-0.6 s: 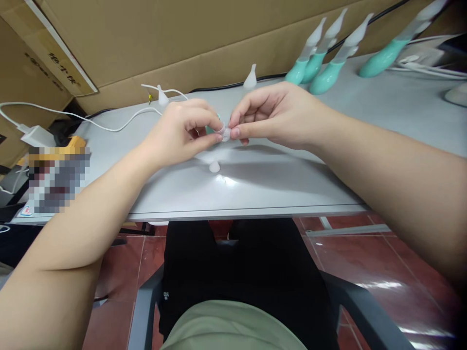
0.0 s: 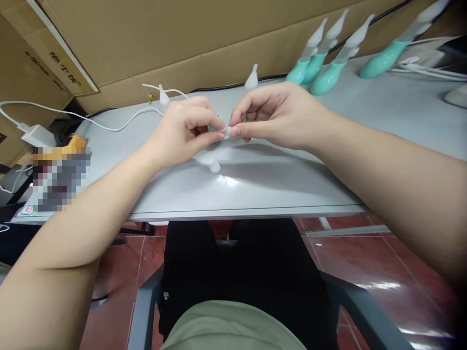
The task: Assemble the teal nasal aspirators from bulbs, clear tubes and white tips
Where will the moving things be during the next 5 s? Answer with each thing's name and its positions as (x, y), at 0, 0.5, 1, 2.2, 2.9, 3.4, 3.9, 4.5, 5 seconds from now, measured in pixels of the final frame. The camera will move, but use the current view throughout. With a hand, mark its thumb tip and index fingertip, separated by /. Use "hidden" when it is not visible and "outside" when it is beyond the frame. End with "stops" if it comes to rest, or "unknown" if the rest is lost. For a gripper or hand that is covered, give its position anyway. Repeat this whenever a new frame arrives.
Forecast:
teal bulb: (214, 125) (214, 125) (214, 125) (214, 125) (214, 125) (219, 129) (222, 132) (220, 137) (220, 138)
clear tube: (225, 131) (231, 126) (230, 126) (227, 124) (241, 94) (235, 105) (233, 107) (228, 117) (229, 119)
left hand: (228, 137)/(222, 137) (233, 134)/(224, 128) (230, 123)/(221, 132) (225, 125)/(217, 128) (228, 121)/(230, 95) (215, 130)/(224, 125) (229, 127)/(223, 129) (242, 136)/(227, 134) (244, 135)/(224, 134)
right hand: (218, 144)/(233, 128) (219, 147)/(227, 124) (212, 151)/(237, 129) (206, 141)/(234, 130) (222, 114)/(231, 95) (220, 115)/(233, 100) (225, 115)/(238, 102) (217, 123)/(231, 109) (226, 123)/(229, 115)

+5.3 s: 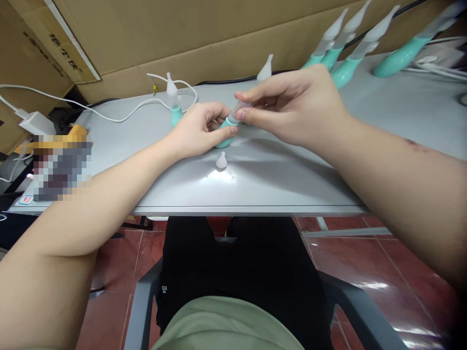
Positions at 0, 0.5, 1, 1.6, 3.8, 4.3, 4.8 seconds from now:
teal bulb: (226, 133) (225, 134) (223, 129) (219, 132) (219, 137) stops
clear tube: (236, 112) (235, 114) (234, 107) (228, 113) (230, 117) (227, 121) (232, 112)
white tip: (221, 161) (221, 161) (221, 161) (233, 134) (237, 109) (234, 115) (238, 102)
left hand: (255, 131)/(231, 129) (258, 129)/(231, 129) (243, 120)/(229, 119) (227, 123)/(227, 121) (231, 123)/(232, 127) (224, 127)/(225, 127) (237, 115)/(234, 123)
right hand: (233, 117)/(232, 108) (227, 124)/(235, 115) (228, 116)/(228, 97) (227, 132)/(236, 133) (234, 110)/(232, 111) (234, 118)/(231, 119) (235, 106)/(234, 105)

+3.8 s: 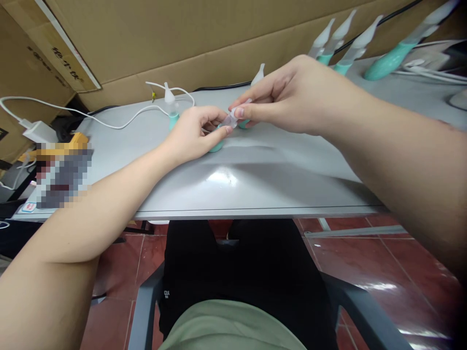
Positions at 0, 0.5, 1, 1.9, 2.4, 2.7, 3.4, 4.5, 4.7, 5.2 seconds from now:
teal bulb: (217, 142) (215, 141) (217, 141) (217, 143) (218, 144) (220, 144) (219, 143) (217, 122) (227, 114) (224, 113)
clear tube: (227, 122) (225, 125) (228, 117) (231, 120) (233, 121) (232, 122) (233, 122) (219, 99) (229, 91) (225, 92)
white tip: (233, 115) (231, 120) (234, 108) (239, 110) (240, 115) (238, 117) (241, 114) (220, 83) (230, 73) (225, 75)
teal bulb: (244, 123) (244, 123) (244, 123) (244, 123) (244, 123) (244, 123) (244, 123) (244, 123) (244, 123) (259, 110)
white tip: (259, 75) (259, 75) (259, 75) (259, 75) (259, 75) (259, 75) (259, 75) (259, 75) (259, 75) (278, 66)
left hand: (228, 128)/(229, 132) (221, 131)/(222, 131) (234, 120)/(231, 128) (233, 125)/(230, 134) (237, 126)/(228, 136) (237, 125)/(224, 137) (235, 125)/(226, 137) (227, 99)/(219, 98) (233, 90)/(223, 84) (233, 115)/(234, 39)
right hand: (230, 116)/(228, 117) (231, 123)/(228, 124) (231, 111)/(231, 111) (239, 115)/(232, 113) (245, 111)/(241, 113) (243, 114)/(239, 116) (246, 112)/(238, 115) (271, 38)/(268, 13) (257, 82)/(254, 56) (260, 97)/(267, 90)

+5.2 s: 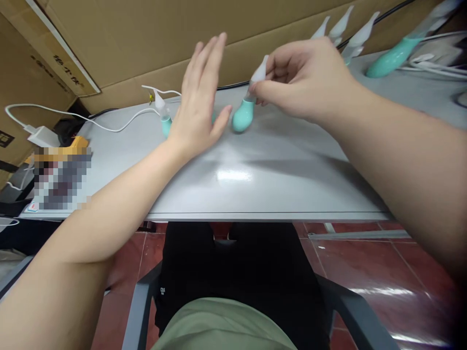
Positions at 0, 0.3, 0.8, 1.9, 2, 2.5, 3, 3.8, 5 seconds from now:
clear tube: (217, 94) (214, 95) (207, 98) stops
teal bulb: (243, 116) (240, 109) (246, 122) (246, 131) (247, 130) (236, 119) (230, 115) hidden (230, 115)
clear tube: (252, 92) (258, 83) (254, 102) (271, 94) (273, 92) (273, 82) (255, 106) (242, 111) (233, 125)
white tip: (260, 72) (277, 55) (274, 76) hidden hidden (297, 52) (276, 75) hidden (237, 155)
left hand: (225, 117)/(222, 43) (257, 114)/(252, 65) (252, 121)/(252, 128) (259, 132)/(250, 140) (260, 135)/(251, 139) (243, 125)/(239, 116) (246, 118)/(238, 96) (253, 120)/(242, 125) (234, 131)/(235, 133)
right hand: (252, 98)/(257, 92) (245, 77)/(266, 78) (236, 89)/(255, 102) (246, 71)/(266, 92) (246, 60)/(268, 87) (249, 52)/(274, 74) (241, 71)/(246, 104) (231, 97)/(228, 111) (226, 164)/(234, 162)

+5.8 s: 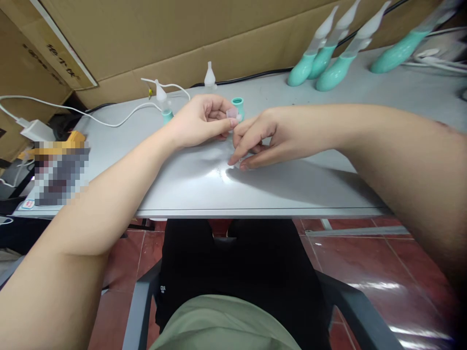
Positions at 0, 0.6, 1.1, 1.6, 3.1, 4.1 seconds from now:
clear tube: (233, 115) (235, 115) (234, 112) (235, 115) (238, 119) (238, 124)
left hand: (241, 125)/(232, 121) (243, 118)/(234, 115) (239, 113)/(231, 114) (242, 111)/(230, 114) (251, 116)/(236, 120) (249, 132)/(234, 122)
right hand: (234, 168)/(230, 169) (242, 118)/(248, 115) (236, 111)/(245, 111) (226, 113)/(244, 111) (230, 117)/(249, 120) (239, 122)/(250, 124)

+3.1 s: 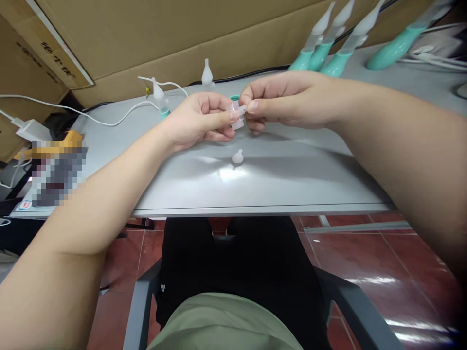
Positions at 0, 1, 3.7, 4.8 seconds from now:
clear tube: (236, 117) (235, 122) hidden (262, 152)
left hand: (248, 114)/(234, 118) (247, 130)/(232, 120) (235, 156)/(223, 163) (272, 164)/(262, 151)
right hand: (228, 115)/(246, 117) (237, 120)/(248, 121) (223, 234)/(232, 245) (257, 155)/(266, 155)

